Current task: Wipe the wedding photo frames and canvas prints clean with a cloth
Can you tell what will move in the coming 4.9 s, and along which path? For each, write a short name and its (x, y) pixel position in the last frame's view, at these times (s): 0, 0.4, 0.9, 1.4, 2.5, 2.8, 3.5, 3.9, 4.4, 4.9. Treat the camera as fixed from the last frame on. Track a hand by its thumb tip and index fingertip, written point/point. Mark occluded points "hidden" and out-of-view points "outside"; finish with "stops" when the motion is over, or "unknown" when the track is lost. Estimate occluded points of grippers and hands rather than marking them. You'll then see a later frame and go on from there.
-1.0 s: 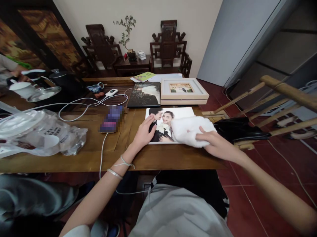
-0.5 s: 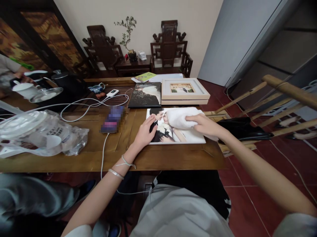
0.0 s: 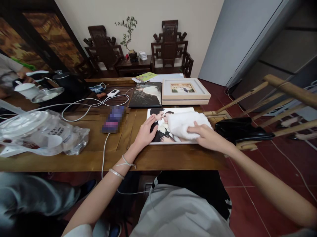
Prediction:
white cloth: (188, 126) (187, 136) (178, 111) (182, 139) (181, 128) (177, 114) (187, 126) (163, 109) (190, 112) (198, 140)
right hand: (198, 139)/(186, 139) (204, 151)/(187, 150) (183, 121)/(173, 120) (194, 155)/(176, 154) (193, 138)/(179, 137) (173, 124)/(161, 121) (200, 138)/(186, 138) (164, 114)/(154, 111) (197, 119)/(187, 116) (221, 160)/(212, 161)

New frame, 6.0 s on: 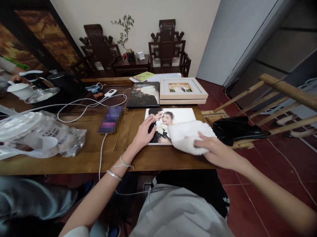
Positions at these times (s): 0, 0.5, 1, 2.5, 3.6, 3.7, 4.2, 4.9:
white cloth: (190, 136) (181, 113) (181, 132) (171, 115) (166, 137) (176, 140) (168, 109) (190, 112)
left hand: (155, 126)/(157, 119) (155, 126)/(157, 119) (155, 125)/(156, 118) (152, 126)/(155, 116) (148, 120)/(149, 109) (153, 122)/(153, 112) (156, 126)/(157, 118) (155, 126)/(156, 117)
right hand: (207, 153)/(193, 153) (188, 124)/(178, 123) (192, 145)/(176, 145) (173, 126)/(161, 126) (177, 150)/(161, 155) (188, 154)/(172, 159) (168, 116)/(158, 115) (197, 121)/(186, 120)

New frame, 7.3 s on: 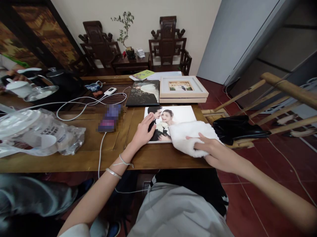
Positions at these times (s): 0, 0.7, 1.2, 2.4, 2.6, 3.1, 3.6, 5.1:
white cloth: (192, 138) (179, 117) (177, 123) (167, 109) (169, 110) (174, 129) (163, 119) (190, 116)
left hand: (155, 125)/(156, 116) (155, 125)/(157, 116) (155, 124)/(156, 116) (151, 124)/(156, 116) (151, 124)/(156, 116) (151, 124)/(156, 116) (144, 116)/(147, 108) (154, 125)/(157, 117)
right hand: (208, 153)/(190, 153) (188, 128)/(176, 128) (184, 134)/(172, 135) (170, 115)/(162, 117) (171, 118)/(163, 120) (182, 142)/(168, 141) (164, 131)/(153, 132) (200, 127)/(190, 126)

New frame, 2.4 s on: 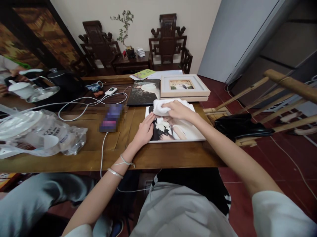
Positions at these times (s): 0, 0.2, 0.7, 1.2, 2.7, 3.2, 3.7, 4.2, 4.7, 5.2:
white cloth: (168, 108) (171, 109) (176, 129) (164, 119) (192, 115) (192, 120) (189, 112) (190, 126) (183, 111) (183, 127)
left hand: (152, 123)/(157, 115) (152, 124)/(157, 115) (152, 124)/(157, 115) (145, 116)/(148, 107) (156, 124)/(158, 116) stops
right hand: (171, 114)/(164, 116) (173, 118)/(164, 119) (184, 141)/(170, 141) (166, 130)/(155, 132) (202, 126)/(192, 126) (204, 130)/(193, 130) (198, 121)/(189, 121) (203, 138)/(193, 140) (190, 120)/(178, 119) (194, 138)/(182, 140)

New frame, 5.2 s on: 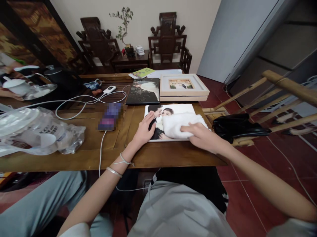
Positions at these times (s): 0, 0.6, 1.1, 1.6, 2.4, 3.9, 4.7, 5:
white cloth: (182, 126) (177, 118) (173, 118) (173, 116) (169, 109) (186, 106) (190, 115) (188, 106)
left hand: (154, 123)/(157, 115) (155, 123)/(158, 115) (155, 123)/(158, 114) (155, 123)/(157, 115) (152, 118)/(154, 110) (154, 123)/(158, 115) stops
right hand: (192, 137)/(181, 139) (181, 129)/(172, 130) (179, 127)/(170, 129) (177, 125)/(169, 127) (169, 116)/(161, 118) (188, 109)/(181, 110) (202, 122)/(197, 124) (196, 108)/(191, 109)

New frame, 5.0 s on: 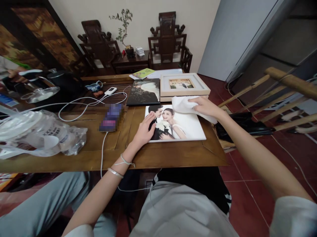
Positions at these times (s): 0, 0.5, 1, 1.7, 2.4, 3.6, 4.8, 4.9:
white cloth: (188, 106) (195, 134) (179, 106) (176, 120) (181, 137) (188, 123) (198, 135) (197, 136)
right hand: (197, 108)/(191, 109) (212, 148)/(204, 150) (184, 109)/(178, 111) (185, 128)/(176, 129) (192, 151)/(180, 154) (201, 132)/(195, 133) (215, 151)/(213, 152) (215, 153)/(211, 155)

